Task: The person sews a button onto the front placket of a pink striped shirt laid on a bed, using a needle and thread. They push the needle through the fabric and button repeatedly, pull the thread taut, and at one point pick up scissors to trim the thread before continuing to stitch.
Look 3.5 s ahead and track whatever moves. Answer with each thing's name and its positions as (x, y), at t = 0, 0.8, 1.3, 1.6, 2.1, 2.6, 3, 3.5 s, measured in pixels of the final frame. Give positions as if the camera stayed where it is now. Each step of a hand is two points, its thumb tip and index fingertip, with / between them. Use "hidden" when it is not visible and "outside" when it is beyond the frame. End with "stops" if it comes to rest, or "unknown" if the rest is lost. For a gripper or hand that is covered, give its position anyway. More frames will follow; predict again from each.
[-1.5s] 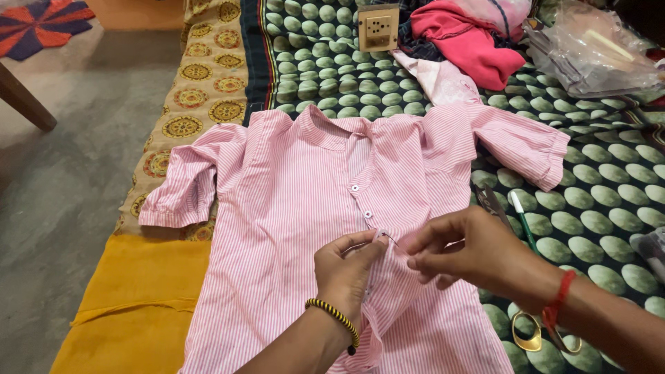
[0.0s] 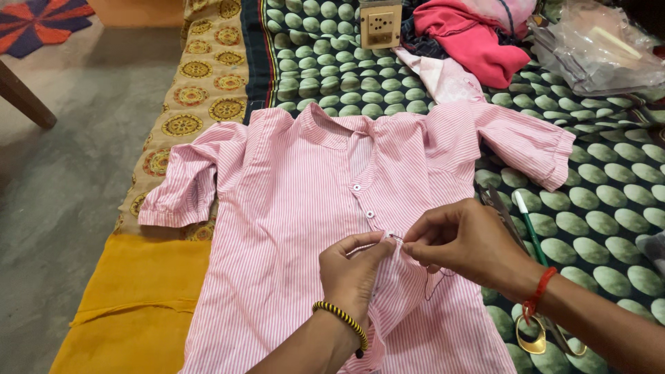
needle with dark thread: (402, 241) (393, 237) (405, 244) (428, 222) (410, 257) (435, 200) (491, 205) (406, 227)
left hand: (393, 243)/(384, 238) (384, 234)/(378, 230) (395, 247)/(396, 238) (396, 257)/(401, 255) (388, 261)/(396, 255) (389, 254)/(390, 247) (388, 256)/(389, 249) (397, 264)/(402, 254)
right hand: (406, 248)/(409, 248) (397, 249)/(385, 231) (410, 227)/(401, 236) (453, 190)/(439, 197) (415, 260)/(409, 240) (443, 199)/(463, 215) (494, 209)/(507, 209) (403, 219)/(440, 242)

